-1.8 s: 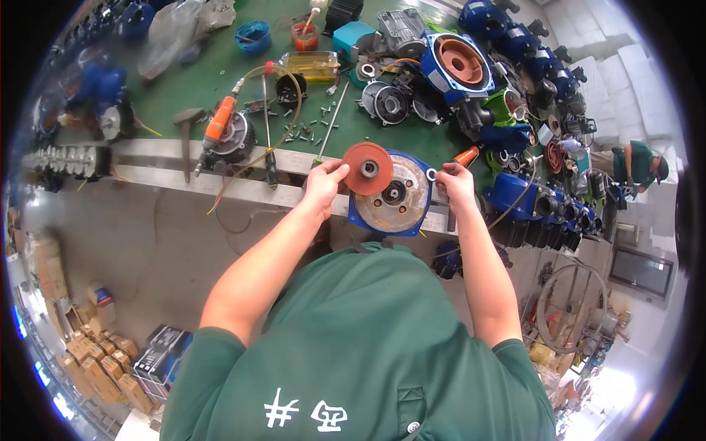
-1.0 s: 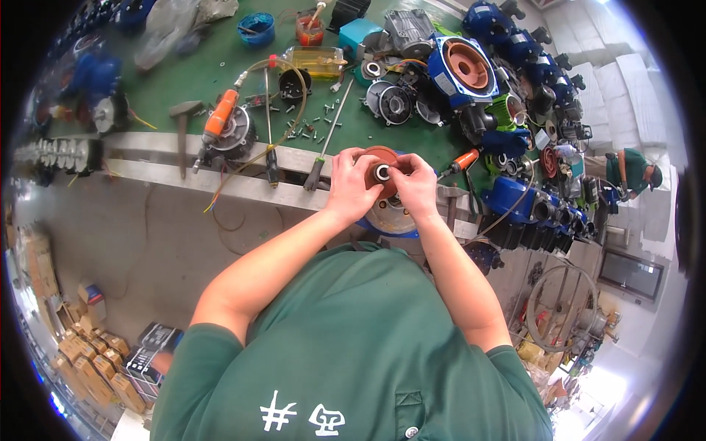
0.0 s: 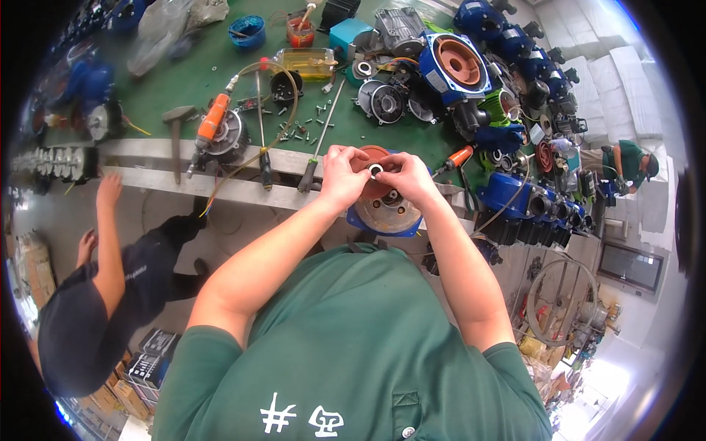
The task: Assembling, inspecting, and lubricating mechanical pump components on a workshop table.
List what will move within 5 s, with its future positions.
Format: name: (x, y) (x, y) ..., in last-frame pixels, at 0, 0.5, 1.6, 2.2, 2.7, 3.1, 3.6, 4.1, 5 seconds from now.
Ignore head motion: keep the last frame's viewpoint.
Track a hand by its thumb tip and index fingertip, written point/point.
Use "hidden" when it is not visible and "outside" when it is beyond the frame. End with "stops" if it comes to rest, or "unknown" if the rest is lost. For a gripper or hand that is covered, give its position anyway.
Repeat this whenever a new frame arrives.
red-brown impeller disc: (374, 170) (374, 171) (373, 174) (372, 171) (372, 172) (372, 169) (365, 171) (362, 170) (291, 190)
small white seal ring: (375, 170) (375, 172) (374, 173) (373, 170) (373, 172) (373, 169) (366, 169) (362, 170) (292, 183)
left hand: (368, 172)/(364, 159) (370, 163)/(364, 160) (371, 166)/(363, 162) (369, 173)/(365, 164) (367, 165)/(365, 161) (370, 178)/(364, 163) (363, 178)/(360, 163) (346, 179)/(340, 170) (278, 199)/(276, 190)
right hand: (379, 175)/(381, 166) (380, 168)/(381, 165) (381, 168)/(381, 166) (378, 179)/(381, 170) (377, 165)/(382, 165) (379, 175)/(381, 165) (374, 173)/(375, 165) (432, 193)/(429, 187) (438, 164)/(441, 149)

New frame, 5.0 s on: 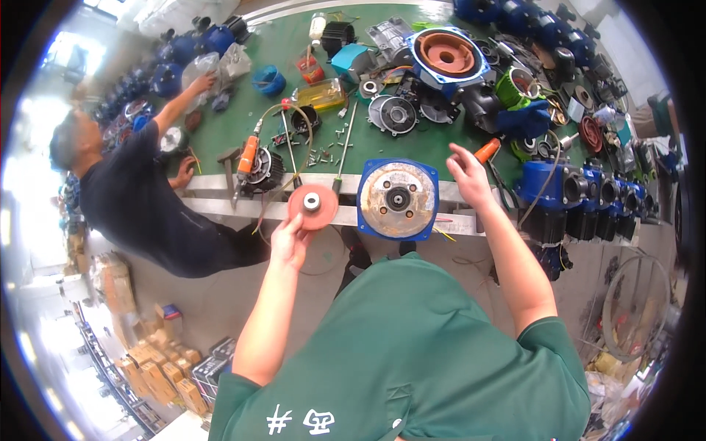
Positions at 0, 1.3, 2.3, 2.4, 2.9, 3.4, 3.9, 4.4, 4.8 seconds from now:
red-brown impeller disc: (312, 206) (278, 281) (290, 253) (303, 247) (322, 258) (320, 258) (318, 246) (313, 206) (303, 150)
small white seal ring: (312, 201) (280, 278) (291, 251) (303, 244) (322, 254) (320, 254) (318, 244) (315, 204) (307, 148)
small wooden-handled brush: hidden (349, 86) (372, 74) (408, 115) (415, 218) (416, 212) (413, 185) (385, 120) (334, 92)
left hand: (299, 214)/(302, 208) (272, 288)/(273, 288) (280, 265)/(282, 262) (293, 256)/(293, 253) (312, 266)/(311, 265) (310, 267)/(310, 266) (307, 257)/(304, 254) (302, 218)/(298, 213) (297, 163)/(291, 160)
right hand: (448, 163)/(451, 148) (353, 81)/(356, 81) (398, 79)/(392, 80) (437, 115)/(430, 115) (421, 225)/(423, 221) (422, 216)/(424, 213) (417, 182)/(419, 181) (392, 117)/(392, 118) (334, 95)/(335, 91)

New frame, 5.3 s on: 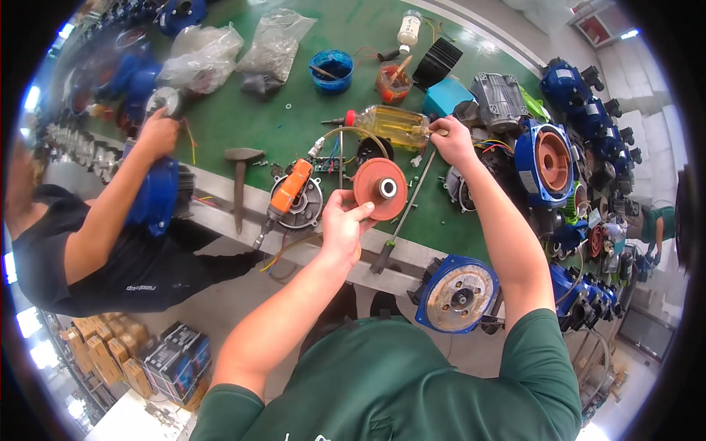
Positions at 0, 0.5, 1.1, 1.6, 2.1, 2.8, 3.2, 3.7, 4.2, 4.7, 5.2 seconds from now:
red-brown impeller disc: (381, 189) (396, 158) (400, 146) (399, 142) (396, 138) (389, 140) (385, 141) (369, 142) (377, 138) (389, 138) (391, 138)
small white seal ring: (387, 187) (402, 155) (403, 146) (403, 139) (400, 134) (394, 136) (390, 138) (373, 139) (383, 134) (387, 134) (390, 134)
small wooden-handled brush: (431, 132) (443, 131) (428, 161) (430, 160) (426, 161) (444, 145) (435, 134) (423, 125) (445, 129) (417, 152) (419, 150)
left hand: (370, 204)/(360, 194) (388, 168)/(378, 162) (393, 155)/(384, 151) (389, 154)/(380, 148) (387, 151)/(377, 144) (381, 153)/(371, 148) (378, 154)/(368, 149) (360, 156)/(350, 151) (371, 151)/(361, 146) (383, 150)/(374, 146) (384, 148)/(375, 145)
right hand: (433, 135)/(432, 129) (458, 135)/(454, 133) (432, 177)/(433, 168) (434, 175)/(433, 165) (435, 179)/(432, 167) (459, 152)/(453, 147) (444, 140)/(439, 137) (425, 128)/(426, 126) (456, 137)/(452, 135) (420, 168)/(420, 156) (425, 167)/(424, 154)

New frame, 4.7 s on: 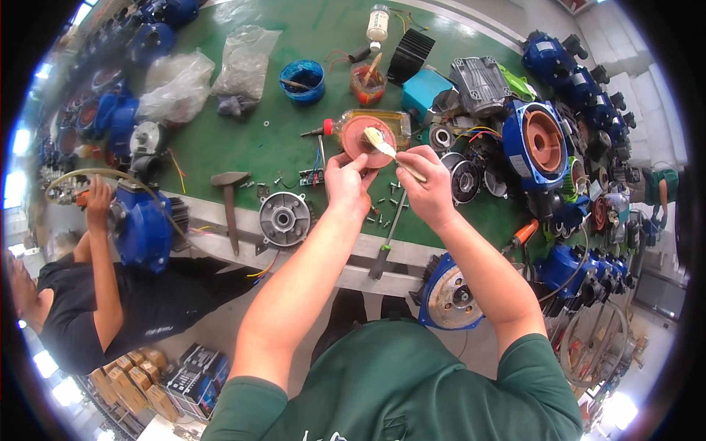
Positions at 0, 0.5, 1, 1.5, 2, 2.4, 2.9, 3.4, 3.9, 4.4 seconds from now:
red-brown impeller disc: (368, 142) (370, 142) (368, 142) (368, 142) (351, 167) (361, 207) (399, 225) (402, 239) (405, 272) (408, 283)
small white seal ring: (365, 138) (369, 138) (372, 137) (363, 150) (353, 163) (363, 205) (403, 223) (402, 241) (405, 272) (407, 287)
small wooden-handled brush: (395, 155) (397, 152) (398, 158) (395, 150) (415, 127) (396, 133) (389, 132) stops
left hand: (364, 156)/(354, 152) (364, 154)/(355, 151) (363, 156)/(353, 152) (362, 155)/(354, 153) (344, 185)/(336, 181) (351, 226)/(343, 219) (391, 236)/(384, 229) (389, 256)/(387, 242) (397, 291)/(393, 277) (401, 302)/(397, 292)
right hand: (401, 171)/(400, 158) (406, 168)/(403, 155) (406, 175)/(403, 163) (405, 170)/(400, 156) (418, 120)/(415, 119) (401, 148)/(406, 134) (512, 256)/(512, 251) (511, 290)/(510, 283) (504, 276)/(501, 270) (452, 219)/(446, 215)

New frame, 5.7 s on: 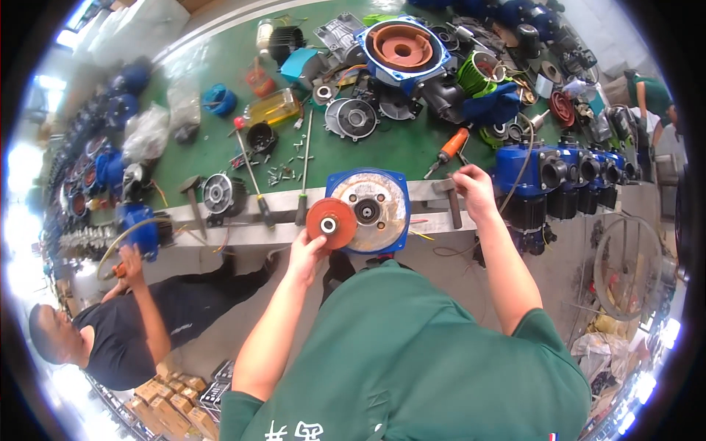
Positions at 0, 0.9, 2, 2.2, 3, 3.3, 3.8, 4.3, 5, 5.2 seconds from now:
tiny metal shaft key: (453, 175) (456, 214) (428, 162) (458, 154) hidden hidden hidden hidden (471, 180) (474, 184)
blue cloth rag: (491, 107) (491, 107) (498, 121) (495, 155) (504, 161) (498, 165) (494, 162) (498, 162) (491, 160) (490, 163)
left hand: (324, 237)/(322, 225) (450, 227)/(455, 209) (428, 165)/(428, 163) (458, 156)/(456, 154) (476, 194)/(479, 175) (470, 186)/(471, 176) (465, 187)/(462, 173) (477, 197)/(476, 181) (473, 188)/(477, 178) (472, 188)/(476, 185)
right hand: (456, 175)/(458, 174) (464, 216)/(468, 213) (470, 137)/(466, 139) (471, 173)/(463, 166) (474, 168)/(470, 164) (478, 171)/(472, 171) (473, 178)/(468, 170) (485, 175)/(477, 173) (474, 175)/(468, 169) (477, 178)/(471, 173)

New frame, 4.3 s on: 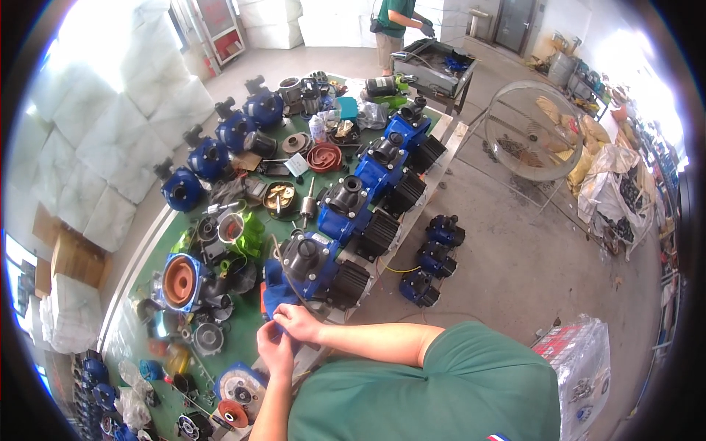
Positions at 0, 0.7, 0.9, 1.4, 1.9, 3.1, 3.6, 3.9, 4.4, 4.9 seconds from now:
tiny metal shaft key: hidden (273, 326) (275, 327) (275, 328) (263, 339) outside outside outside outside outside
blue cloth rag: (279, 293) (278, 294) (278, 297) (276, 298) (268, 310) (252, 254) stops
black-handled pliers: hidden hidden hidden hidden hidden hidden (306, 294) (301, 290) (305, 289) (238, 383)
left hand: (286, 332)/(275, 323) (275, 332)/(269, 326) (274, 333)/(272, 330) (275, 333)/(275, 330) (263, 341)/(263, 339) outside outside outside outside outside
right hand: (276, 314)/(275, 315) (274, 319)/(271, 317) (275, 320)/(272, 319) (278, 324)/(276, 320) (264, 288)/(265, 291) (266, 356)/(262, 352) (322, 302)/(320, 293) (316, 298)/(315, 292) (307, 304)/(316, 293) (262, 414)/(246, 403)

